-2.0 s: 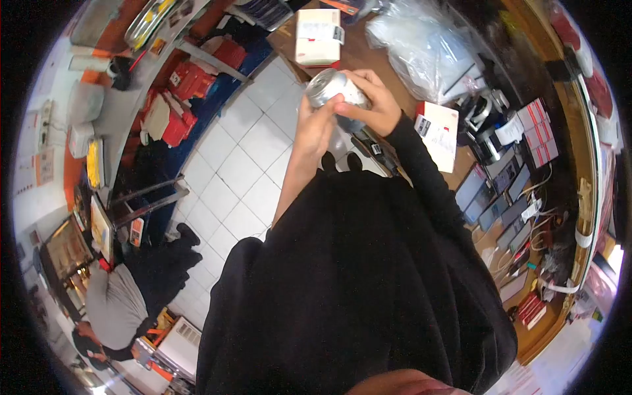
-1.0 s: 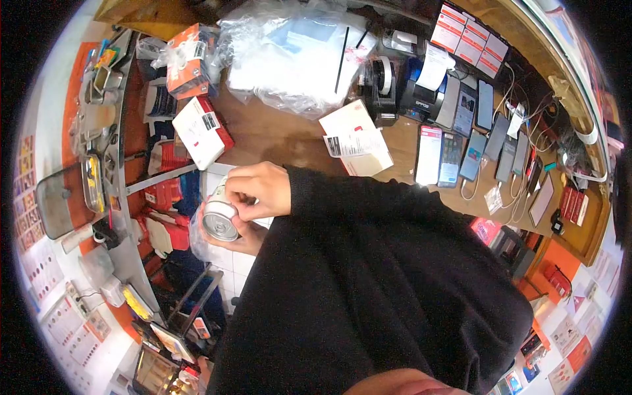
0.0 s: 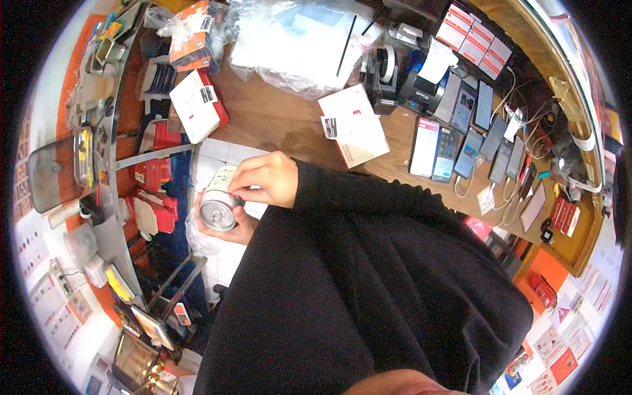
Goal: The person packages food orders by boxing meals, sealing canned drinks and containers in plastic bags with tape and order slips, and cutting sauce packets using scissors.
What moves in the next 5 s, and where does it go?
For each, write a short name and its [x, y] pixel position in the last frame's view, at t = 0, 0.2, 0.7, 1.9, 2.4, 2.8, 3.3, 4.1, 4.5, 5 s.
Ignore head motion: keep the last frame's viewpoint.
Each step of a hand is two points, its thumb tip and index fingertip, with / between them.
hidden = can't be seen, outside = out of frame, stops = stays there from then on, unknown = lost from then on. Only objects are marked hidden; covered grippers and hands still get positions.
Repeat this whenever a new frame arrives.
silver drink can: [220, 202] [227, 201] [265, 175] [228, 250] [206, 256] [195, 247] [191, 256] [197, 258] [202, 261] [190, 278]
small clear plastic bag: [202, 235] [206, 236] hidden [214, 284] [208, 286] [189, 277] [192, 285] [197, 288] [203, 285] [184, 297]
right hand: [241, 196]/[233, 190] [248, 194]/[245, 188] [282, 169]/[287, 162] [241, 229]/[238, 224] [226, 221]/[223, 216] [206, 229]/[202, 223] [193, 232]/[191, 229] [204, 238]/[205, 233] [222, 199]/[225, 194] [202, 263]/[172, 261]

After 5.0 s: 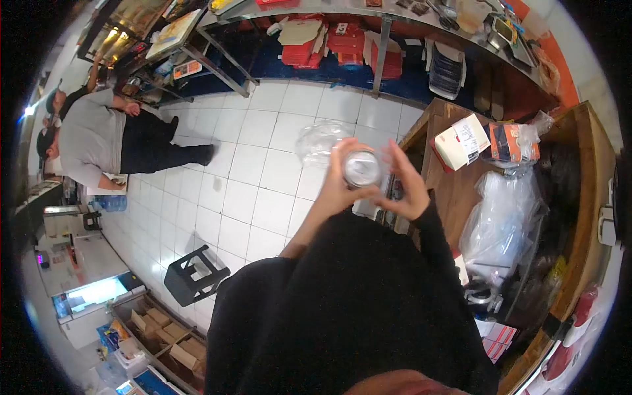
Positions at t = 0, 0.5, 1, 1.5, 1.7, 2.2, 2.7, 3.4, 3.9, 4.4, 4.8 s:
silver drink can: [362, 168] [472, 212] [374, 228] [379, 206] [389, 189] [419, 271] [447, 284] [457, 301] [449, 304] [468, 310] [443, 308]
small clear plastic bag: [321, 144] [364, 178] [356, 270] [380, 194] [397, 195] [411, 264] [437, 280] [456, 299] [450, 302] [469, 309] [446, 305]
left hand: [381, 190]/[353, 139] [350, 149]/[347, 173] [337, 269]/[338, 263] [354, 231]/[361, 229] [385, 243]/[387, 242] [407, 244]/[402, 238] [406, 260]/[392, 259] [459, 276]/[455, 272] [480, 276]/[464, 276] [471, 324]/[462, 297] [438, 307]/[446, 308]
right hand: [379, 186]/[388, 148] [506, 225]/[464, 167] [400, 206]/[365, 195] [378, 214]/[373, 200] [383, 201]/[381, 187] [399, 289]/[416, 281] [435, 317]/[441, 313] [457, 305]/[478, 296] [466, 290]/[475, 288] [460, 296]/[479, 300] [453, 291]/[457, 288]

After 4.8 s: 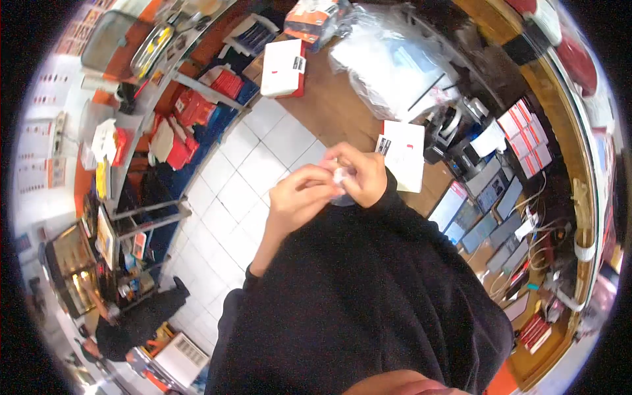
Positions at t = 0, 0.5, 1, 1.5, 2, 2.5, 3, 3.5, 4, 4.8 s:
silver drink can: [343, 190] [337, 171] [329, 126] [332, 123] [328, 121] [307, 89] [306, 74] [313, 63] [318, 52] [342, 74]
small clear plastic bag: [342, 184] [329, 166] [318, 107] [321, 103] [318, 102] [272, 46] [269, 25] [289, 11] [307, 3] [330, 28]
bagged orange meal box: [313, 20] [313, 20] [313, 20] [313, 20] [313, 20] [313, 20] [313, 20] [313, 9] [314, 5] outside
left hand: [336, 195]/[337, 188] [319, 153]/[317, 151] [310, 102]/[312, 102] [294, 96]/[290, 97] [299, 94]/[300, 97] [220, 49]/[216, 66] [262, 23]/[281, 16] outside outside outside
right hand: [332, 168]/[330, 161] [337, 157]/[333, 154] [329, 103]/[325, 105] [351, 109]/[349, 109] [343, 98]/[342, 101] [354, 43]/[359, 61] [268, 42]/[273, 24] [281, 18]/[296, 9] [307, 2]/[321, 7] [342, 28]/[354, 31]

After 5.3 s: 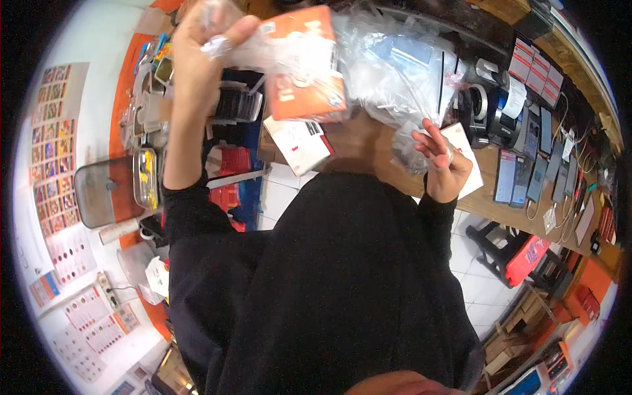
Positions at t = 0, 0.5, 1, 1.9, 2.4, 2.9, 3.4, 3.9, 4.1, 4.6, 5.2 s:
small clear plastic bag: [410, 148] [400, 145] [409, 136] [405, 128] [411, 127] [404, 136] [404, 138] [403, 139] [405, 137] [403, 132] [404, 140]
bagged orange meal box: [304, 65] [373, 149] [364, 149] [363, 141] [368, 138] [367, 123] [363, 138] [371, 159] [371, 155] [368, 143] [366, 145]
strip of clear tape: hidden hidden hidden hidden hidden hidden [431, 133] [416, 137] [419, 132] [422, 128] [431, 124]
left hand: [245, 22]/[230, 24] [377, 147]/[374, 127] [334, 149]/[334, 125] [334, 116]/[345, 119] [410, 139]/[408, 134] [387, 115]/[403, 112] [411, 134]/[415, 132] [399, 118]/[394, 113] [409, 117]/[404, 111] [407, 108]/[395, 111] [427, 124]/[426, 125]
right hand: [440, 157]/[429, 130] [385, 164]/[384, 143] [365, 137]/[366, 128] [369, 128]/[366, 120] [411, 143]/[414, 139] [476, 70]/[478, 65] [448, 132]/[448, 125] [423, 140]/[422, 135] [427, 139]/[424, 132] [429, 133]/[426, 127] [435, 122]/[437, 114]

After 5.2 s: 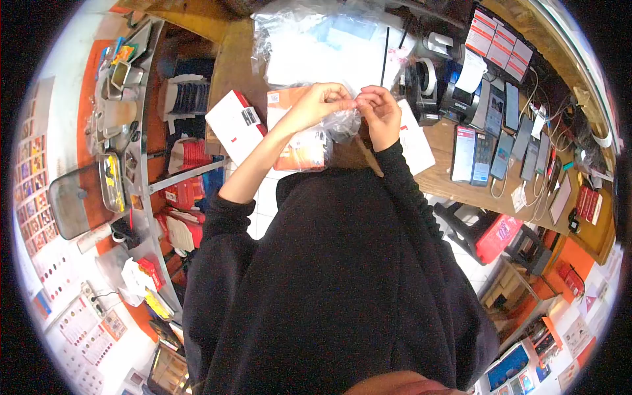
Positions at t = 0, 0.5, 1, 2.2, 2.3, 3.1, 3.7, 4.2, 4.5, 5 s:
white printed order slip: hidden hidden hidden hidden hidden [452, 153] [448, 159] [467, 143] [455, 163] [445, 149]
left hand: [351, 103]/[351, 104] [346, 106]/[345, 108] [326, 111]/[323, 102] [168, 158]/[170, 156] [168, 159]/[170, 157] [443, 170]/[437, 156] [446, 157]/[445, 149] [472, 179]/[467, 166] [441, 151]/[437, 140] [420, 131]/[419, 126]
right hand: [360, 101]/[363, 92] [358, 108]/[355, 107] [384, 95]/[373, 87] unknown

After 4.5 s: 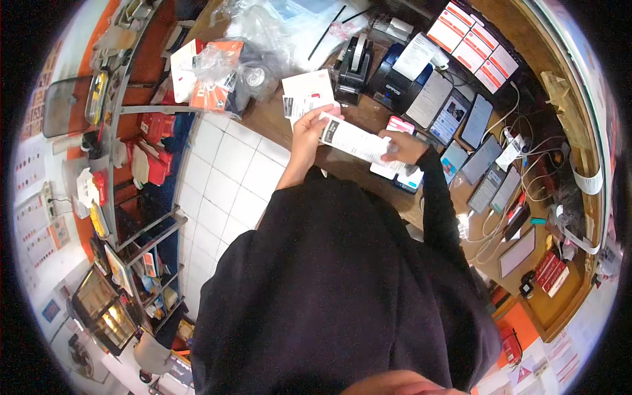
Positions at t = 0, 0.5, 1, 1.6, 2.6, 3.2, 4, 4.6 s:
silver drink can: [255, 77] [255, 77] [255, 77] [255, 77] [215, 64] hidden hidden hidden
small clear plastic bag: [257, 75] [257, 75] [257, 75] [257, 75] [203, 61] hidden hidden hidden
bagged orange meal box: [218, 76] [218, 76] [218, 76] [218, 76] [181, 57] hidden hidden hidden
white printed order slip: [357, 141] [348, 123] [349, 127] [273, 145] [156, 89] hidden hidden hidden
left hand: [327, 115]/[333, 107] [329, 101]/[333, 97] [329, 137]/[332, 146] [226, 129]/[232, 125] [153, 55]/[155, 53] unknown
right hand: [383, 165]/[376, 136] [349, 95]/[343, 99] [346, 100]/[348, 111] [282, 109]/[280, 104] [209, 76]/[213, 44] unknown

